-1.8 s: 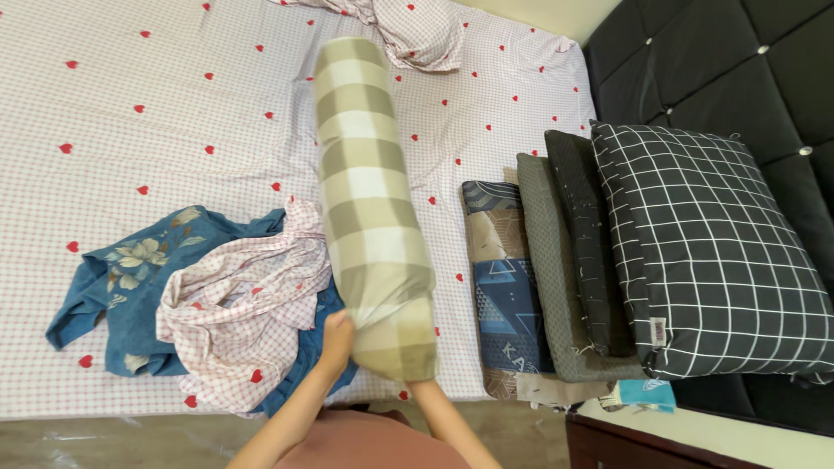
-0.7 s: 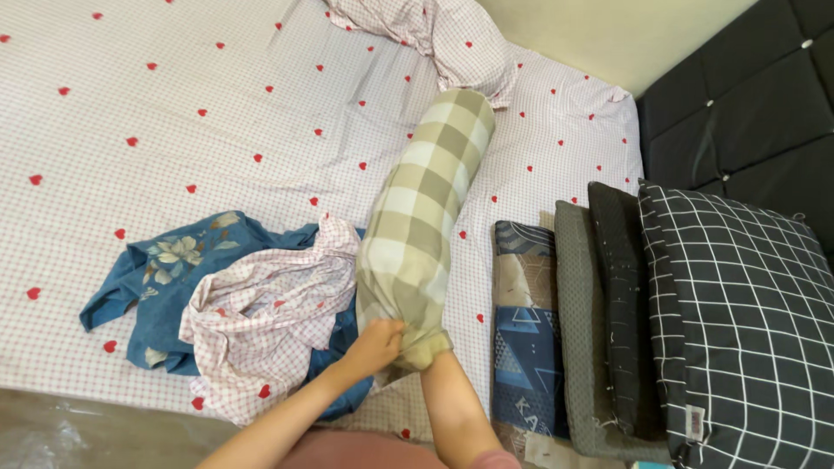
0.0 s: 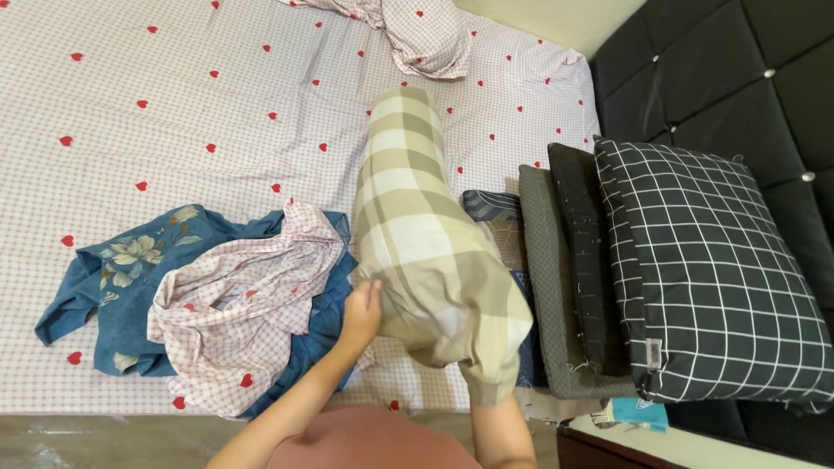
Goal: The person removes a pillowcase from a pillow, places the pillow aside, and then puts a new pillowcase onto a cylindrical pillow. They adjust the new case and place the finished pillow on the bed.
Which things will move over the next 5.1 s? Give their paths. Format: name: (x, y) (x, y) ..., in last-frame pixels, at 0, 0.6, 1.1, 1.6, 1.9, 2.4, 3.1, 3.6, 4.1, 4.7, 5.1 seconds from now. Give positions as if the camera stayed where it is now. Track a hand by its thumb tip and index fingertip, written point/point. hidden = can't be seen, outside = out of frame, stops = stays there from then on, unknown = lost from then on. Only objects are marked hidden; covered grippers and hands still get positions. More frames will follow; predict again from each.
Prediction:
green and white checked pillowcase: (424, 248) (430, 286) (436, 262) (383, 174) (350, 218) (374, 270) (418, 275) (414, 256) (391, 235) (386, 245) (353, 272)
black grid-pattern cylindrical pillow: hidden hidden hidden hidden hidden hidden hidden hidden (390, 152) (380, 148) (337, 187)
left hand: (379, 280)/(376, 290) (423, 297)/(414, 313) (462, 347)/(451, 357) (425, 331)/(412, 340) (380, 323)/(373, 334) (402, 321)/(398, 328) (408, 237)/(409, 201) (397, 216)/(397, 187) (387, 176)/(383, 152) (384, 184)/(382, 183) (348, 189)/(333, 167)
right hand: (454, 302)/(460, 282) (418, 403)/(421, 381) (410, 365)/(415, 344) (357, 264)/(361, 241) (330, 270)/(330, 247) (389, 399)/(389, 378) (471, 280)/(488, 237) (408, 236)/(436, 202) (371, 257)/(384, 240) (395, 185)/(393, 175) (356, 246)/(350, 232)

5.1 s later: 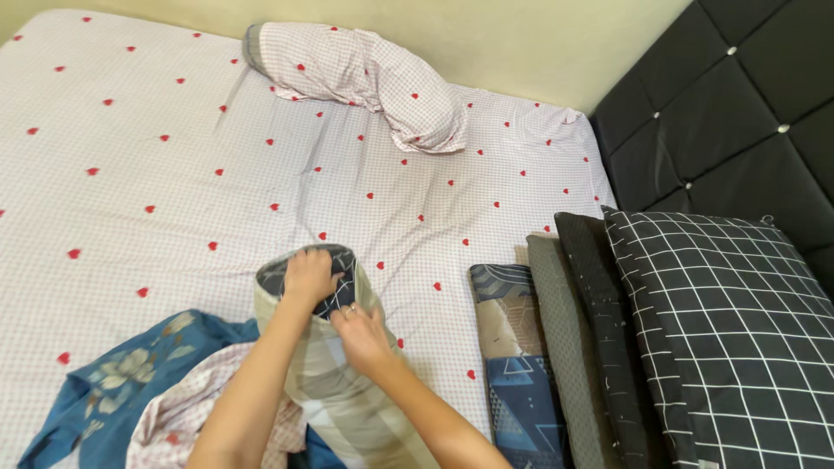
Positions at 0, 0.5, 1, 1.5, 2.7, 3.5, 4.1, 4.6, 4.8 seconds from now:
green and white checked pillowcase: (345, 371) (331, 359) (333, 277) (341, 293) (379, 305) (392, 302) (389, 300) (379, 279) (375, 269)
black grid-pattern cylindrical pillow: (326, 280) (144, 273) (304, 410) (339, 431) outside outside (405, 464) (396, 436) (401, 435)
left hand: (338, 278)/(322, 257) (145, 296)/(103, 316) (326, 397)/(329, 407) (358, 420)/(355, 442) (315, 351)/(314, 359) (414, 384)/(418, 373) (422, 379)/(428, 372) (451, 348)/(425, 345) (443, 314)/(417, 317)
right hand: (347, 343)/(340, 328) (314, 274)/(334, 262) (342, 446)/(323, 421) (377, 443)/(373, 407) outside outside (417, 462)/(414, 467) (414, 449)/(408, 453) outside

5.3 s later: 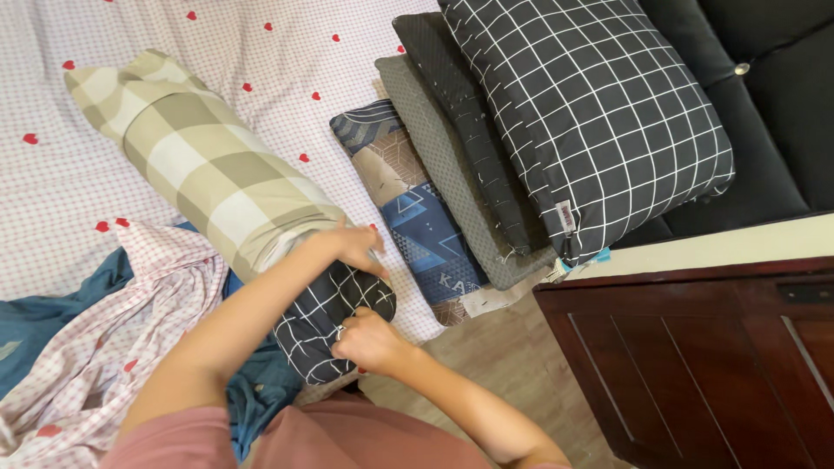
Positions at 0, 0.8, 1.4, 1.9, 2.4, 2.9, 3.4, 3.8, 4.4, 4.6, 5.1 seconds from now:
green and white checked pillowcase: (211, 163) (221, 185) (161, 183) (97, 247) (86, 247) (119, 248) (85, 232) (106, 218) (158, 168) (159, 161) (181, 155)
black grid-pattern cylindrical pillow: (328, 313) (323, 314) (294, 273) (239, 342) (226, 352) (283, 332) (223, 340) (267, 309) (305, 256) (301, 256) (337, 241)
left hand: (384, 271)/(378, 258) (347, 235)/(351, 228) (171, 183)/(177, 208) (170, 275)/(150, 279) (149, 265)/(157, 286) (234, 283)/(231, 297) (131, 249)/(134, 270) (153, 240)/(158, 257) (251, 285)/(239, 275) (219, 261)/(221, 263) (204, 216)/(204, 217)
right hand: (350, 356)/(353, 358) (323, 353)/(335, 351) (309, 279)/(342, 228) (247, 315)/(248, 299) (235, 327)/(251, 321) (294, 308)/(300, 302) (287, 361)/(279, 357) (348, 319)/(345, 310) (361, 252)/(358, 244) (356, 253)/(343, 247) (411, 248)/(403, 245)

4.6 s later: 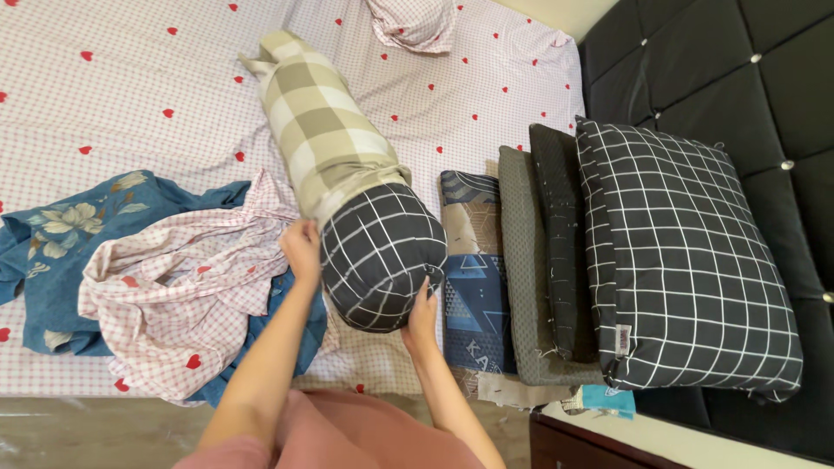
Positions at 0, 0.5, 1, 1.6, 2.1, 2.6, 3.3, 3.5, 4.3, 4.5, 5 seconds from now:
green and white checked pillowcase: (322, 126) (339, 130) (363, 149) (358, 161) (379, 129) (370, 139) (362, 127) (366, 105) (330, 166) stops
black grid-pattern cylindrical pillow: (380, 255) (409, 261) (368, 306) (374, 319) (390, 302) (386, 301) (329, 282) (361, 263) (326, 329) (329, 330) (297, 344)
left hand: (310, 222)/(310, 225) (323, 182)/(322, 183) (351, 208)/(356, 211) (319, 226)/(324, 233) (277, 174)/(285, 183) (326, 206)/(330, 208) (251, 90)/(251, 87) (272, 98)/(273, 96) (306, 276)/(290, 272) (303, 279)/(283, 264) (327, 310)/(303, 262)
right hand: (427, 279)/(415, 268) (467, 302)/(460, 296) (354, 249)/(388, 234) (388, 237)/(392, 243) (422, 221)/(427, 222) (393, 213)/(400, 211) (366, 282)/(388, 294) (405, 224)/(420, 244) (357, 272)/(366, 260) (359, 260)/(361, 258) (334, 249)/(334, 253)

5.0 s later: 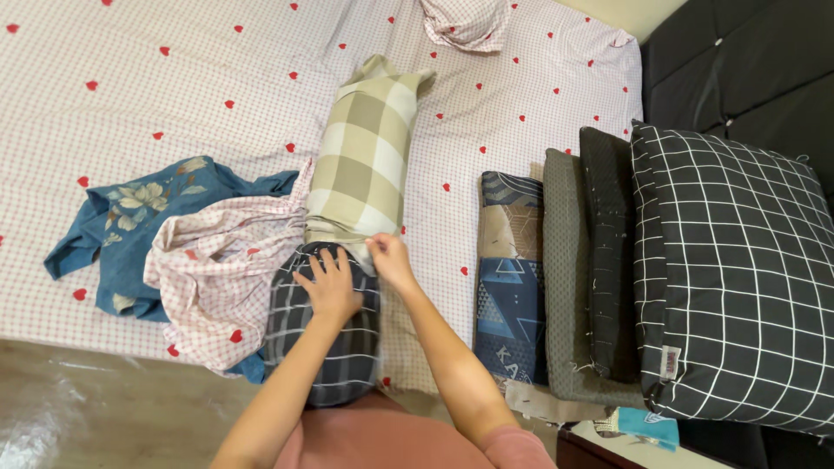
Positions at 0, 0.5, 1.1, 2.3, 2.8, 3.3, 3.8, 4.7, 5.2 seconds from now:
green and white checked pillowcase: (366, 163) (354, 179) (370, 164) (368, 161) (389, 156) (380, 174) (384, 172) (395, 184) (396, 215)
black grid-pattern cylindrical pillow: (326, 326) (298, 340) (293, 324) (259, 294) (275, 307) (273, 310) (288, 328) (235, 303) (236, 327)
left hand: (355, 296)/(336, 248) (310, 279)/(313, 266) (327, 301)/(341, 289) (322, 241)/(326, 241) (338, 278)/(350, 279) (332, 277)/(338, 273) (331, 257)/(305, 257) (338, 275)/(339, 276) (307, 317)/(294, 313)
right hand: (366, 239)/(366, 243) (357, 300)/(363, 273) (421, 230)/(420, 224) (344, 268)/(368, 239) (427, 221)/(429, 221) (379, 246)/(383, 239) (350, 241)/(368, 230) (391, 214)/(390, 206) (369, 275)/(370, 260)

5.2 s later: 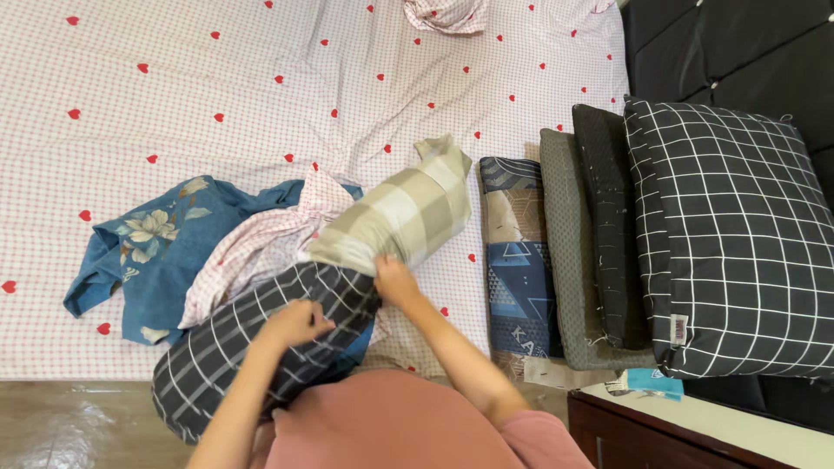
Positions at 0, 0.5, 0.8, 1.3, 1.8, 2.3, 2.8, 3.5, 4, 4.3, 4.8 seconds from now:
green and white checked pillowcase: (401, 212) (417, 225) (420, 223) (384, 126) (370, 187) (388, 205) (396, 197) (397, 151) (410, 202) (414, 207) (396, 172)
black grid-pattern cylindrical pillow: (263, 345) (275, 372) (257, 368) (240, 326) (244, 362) (253, 371) (250, 369) (265, 347) (288, 351) (286, 355) (201, 329)
left hand: (332, 327)/(317, 323) (341, 294)/(327, 295) (343, 281)/(329, 296) (357, 284)/(338, 299) (316, 283)/(309, 282) (322, 288)/(316, 292) (338, 278)/(334, 291) (362, 293)/(352, 304) (331, 274)/(309, 264) (370, 285)/(336, 278) (341, 266)/(338, 261)
right hand: (382, 275)/(381, 260) (353, 286)/(362, 262) (366, 263)/(367, 259) (421, 147)/(421, 139) (394, 258)/(390, 241) (335, 285)/(329, 269) (369, 262)/(361, 254) (412, 186)/(403, 166) (424, 258)/(425, 247) (425, 272)/(425, 260) (355, 239)/(358, 221)

